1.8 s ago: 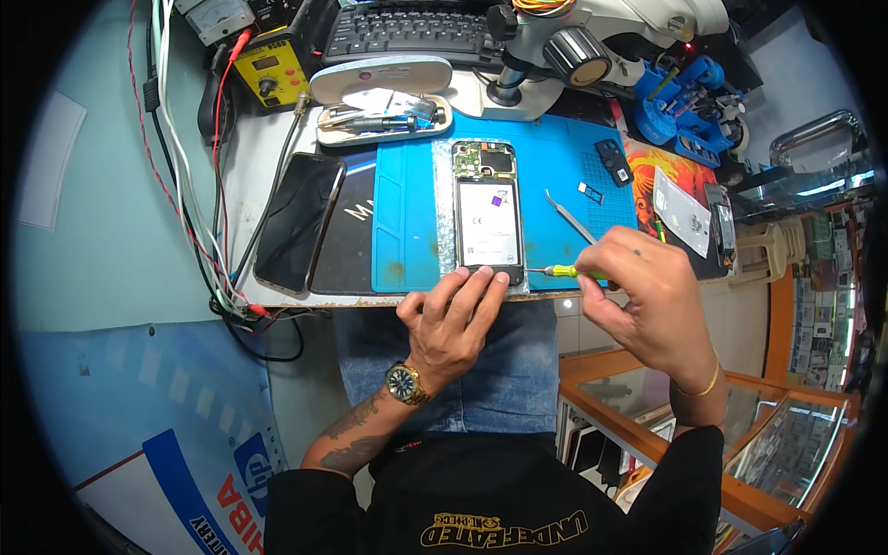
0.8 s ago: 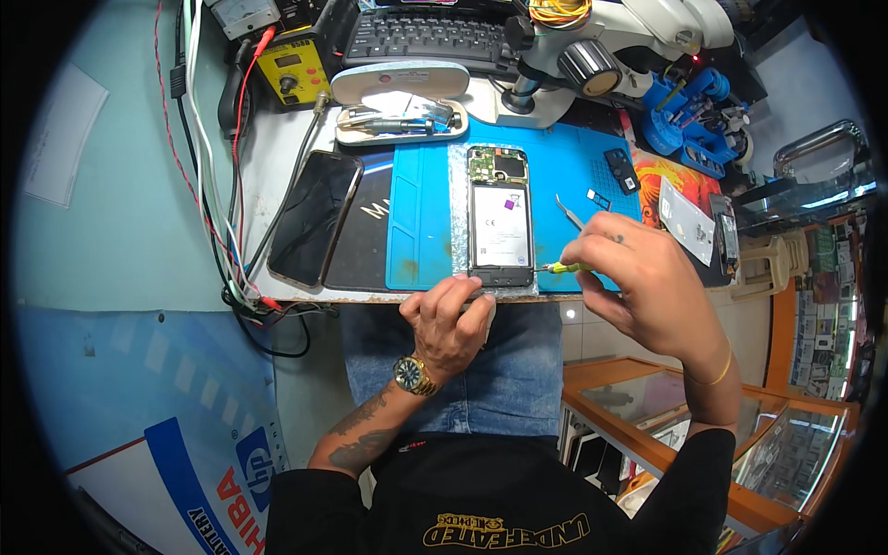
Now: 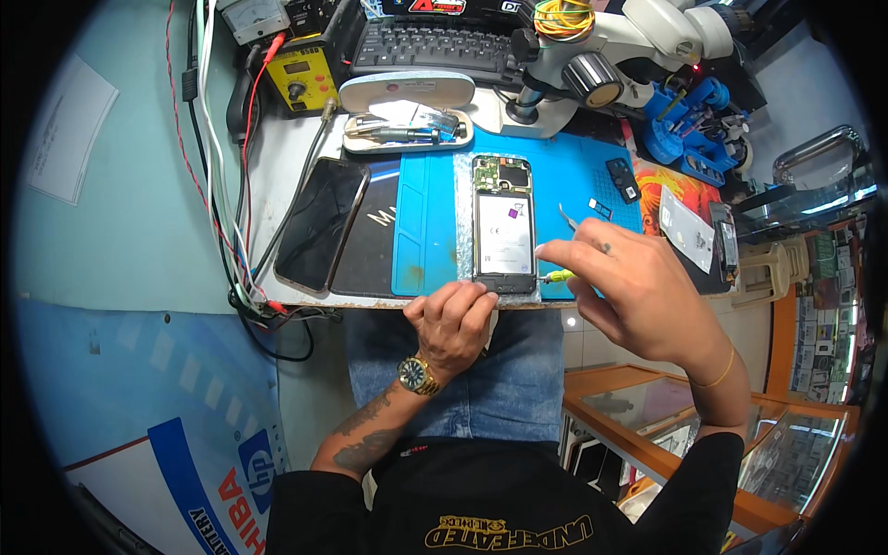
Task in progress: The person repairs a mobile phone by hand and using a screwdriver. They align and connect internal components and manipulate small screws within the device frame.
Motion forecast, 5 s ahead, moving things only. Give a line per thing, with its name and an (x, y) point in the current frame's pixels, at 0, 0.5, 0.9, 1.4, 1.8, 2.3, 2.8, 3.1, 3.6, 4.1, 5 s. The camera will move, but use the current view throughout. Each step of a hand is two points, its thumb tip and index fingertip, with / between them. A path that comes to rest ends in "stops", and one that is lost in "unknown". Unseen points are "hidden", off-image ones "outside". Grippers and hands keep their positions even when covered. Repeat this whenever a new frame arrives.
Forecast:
yellow-green screwdriver: (566, 275) (573, 273) hidden hidden hidden hidden (557, 271) (586, 255) (551, 305) (522, 337) (516, 335)
left hand: (480, 299)/(493, 295) (483, 300)/(491, 300) (484, 298)/(491, 297) (478, 303)/(489, 297) (473, 304)/(497, 285) (468, 303)/(490, 281) (473, 306)/(481, 276) (475, 326)/(480, 283) (491, 328)/(490, 312) (473, 347)/(477, 337) (440, 326)/(457, 325)
right hand: (577, 297)/(555, 257) (581, 291)/(563, 251) (578, 291)/(557, 251) (566, 280)/(565, 252) (562, 289)/(562, 268) (549, 280)/(545, 244) (550, 261)/(561, 244) (594, 237)/(592, 248) (568, 279)/(556, 293) (531, 330)/(529, 332) (525, 321)/(523, 330)

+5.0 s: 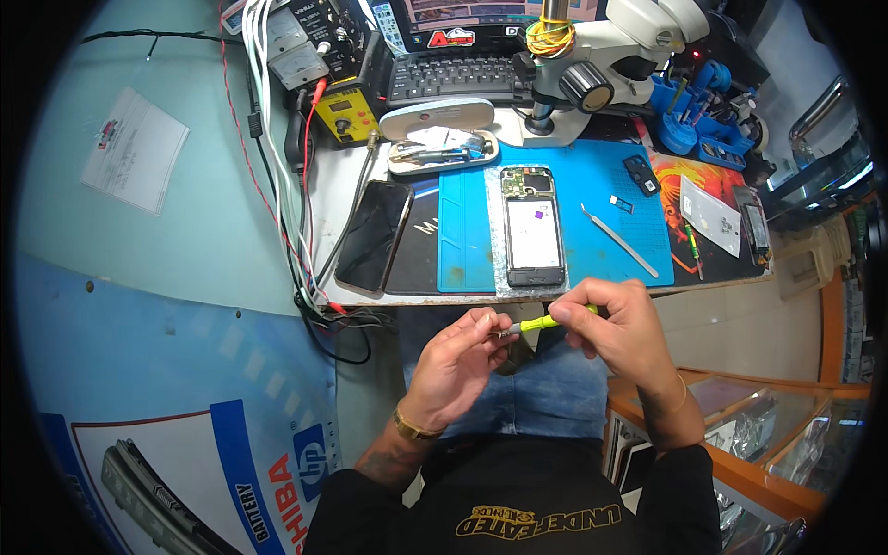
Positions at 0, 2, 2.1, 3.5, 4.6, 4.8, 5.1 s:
yellow-green screwdriver: (545, 322) (571, 277) (570, 276) hidden (544, 277) (560, 268) (694, 217)
left hand: (478, 318)/(495, 318) (538, 314)/(520, 275) (538, 313)/(521, 276) (522, 296)/(526, 274) (519, 295)/(524, 273) (513, 301)/(514, 275) (516, 307)/(506, 279)
right hand: (551, 307)/(552, 318) (591, 301)/(586, 283) (590, 301)/(585, 283) (557, 286)/(546, 264) (547, 275)/(528, 247) (569, 258)/(563, 238) (695, 230)/(691, 214)

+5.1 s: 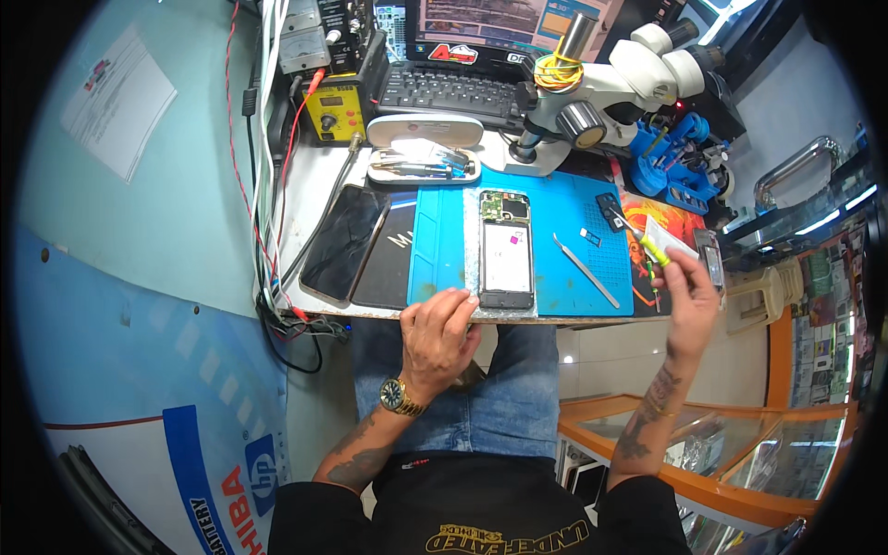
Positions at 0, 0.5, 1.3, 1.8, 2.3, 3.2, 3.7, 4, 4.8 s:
yellow-green screwdriver: (656, 253) (606, 269) stops
curved metal tweezers: (586, 271) (586, 271) (586, 271) (586, 271) (586, 271) (586, 271) (577, 258) (530, 295) (520, 292)
left hand: (476, 327)/(472, 298) (507, 338)/(468, 269) (487, 341)/(481, 300) (486, 335)/(479, 299) (488, 333)/(475, 296) (478, 327)/(480, 293) (476, 328)/(464, 298) (481, 331)/(468, 301) (487, 331)/(471, 298)
right hand: (657, 265)/(654, 250) (614, 286)/(619, 273) (503, 333)/(504, 296) (500, 326)/(504, 300) (500, 326)/(500, 298) (627, 266)/(630, 255) (575, 265)/(572, 256) (539, 302)/(526, 290) (533, 308)/(521, 288)

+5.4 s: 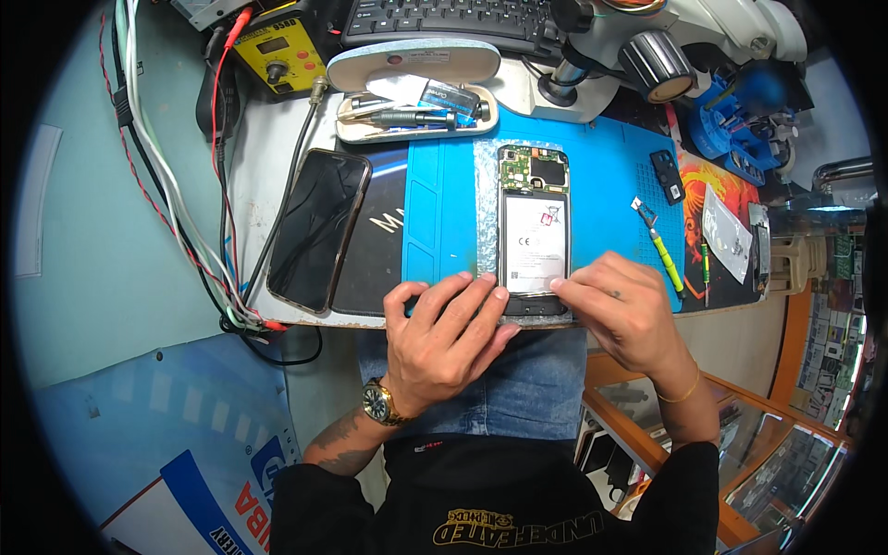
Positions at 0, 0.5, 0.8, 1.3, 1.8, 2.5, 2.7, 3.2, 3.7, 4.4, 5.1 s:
left hand: (505, 326)/(499, 291) (502, 327)/(507, 291) (504, 326)/(514, 289) (500, 324)/(514, 289) (497, 323)/(514, 289) (514, 323)/(515, 291) (508, 322)/(516, 294) (508, 319)/(518, 294) (502, 321)/(519, 295) (498, 321)/(523, 295) (497, 318)/(513, 296)

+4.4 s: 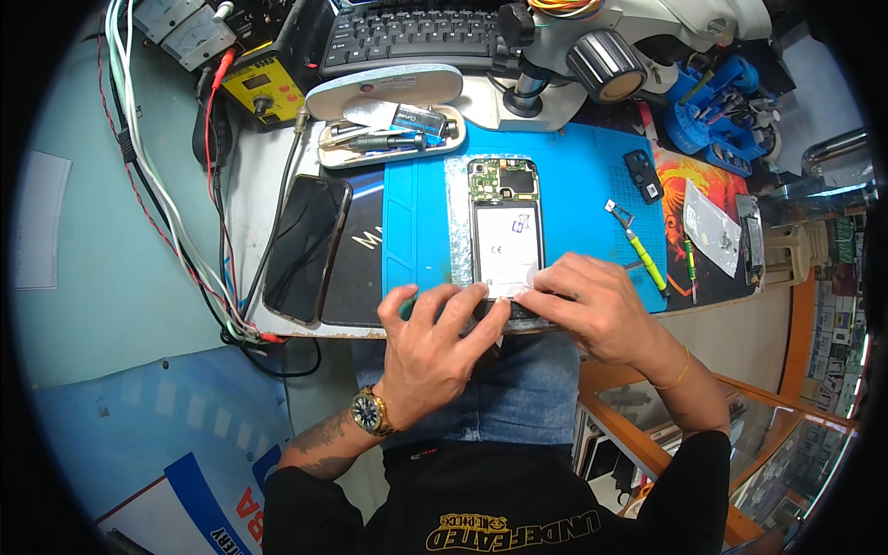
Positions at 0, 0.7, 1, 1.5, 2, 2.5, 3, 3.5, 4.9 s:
left hand: (478, 328)/(500, 302) (478, 326)/(490, 304) (477, 325)/(491, 305) (477, 328)/(491, 303) (483, 328)/(496, 301) (477, 327)/(496, 302) (472, 326)/(493, 301) (473, 327)/(493, 302) (483, 322)/(474, 300)

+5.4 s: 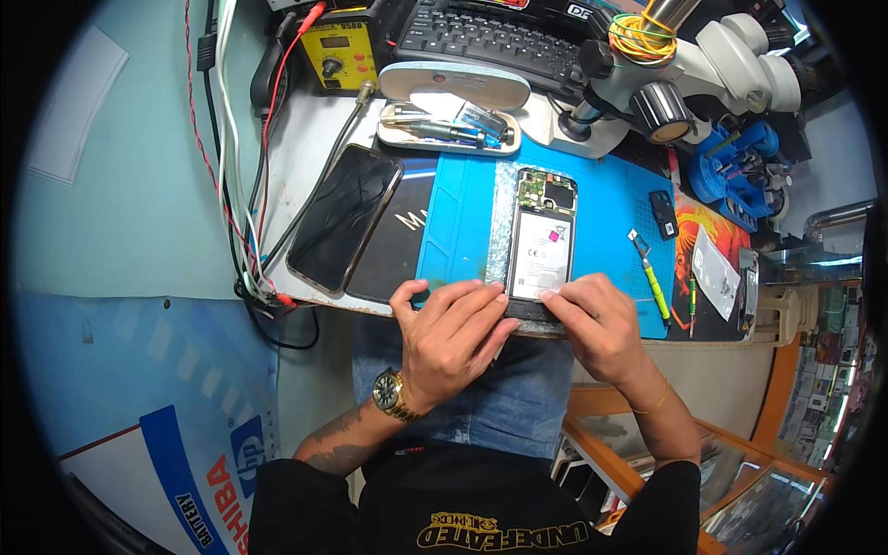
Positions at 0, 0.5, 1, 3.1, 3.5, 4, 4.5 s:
left hand: (509, 324)/(502, 301) (510, 322)/(509, 302) (510, 323)/(506, 305) (513, 322)/(509, 296) (513, 322)/(507, 296) (507, 322)/(495, 294) (511, 329)/(496, 317)
right hand: (558, 324)/(549, 294) (554, 323)/(544, 294) (548, 318)/(535, 294) (539, 317)/(528, 289) (563, 307)/(559, 284) (533, 337)/(527, 299) (578, 331)/(549, 286)

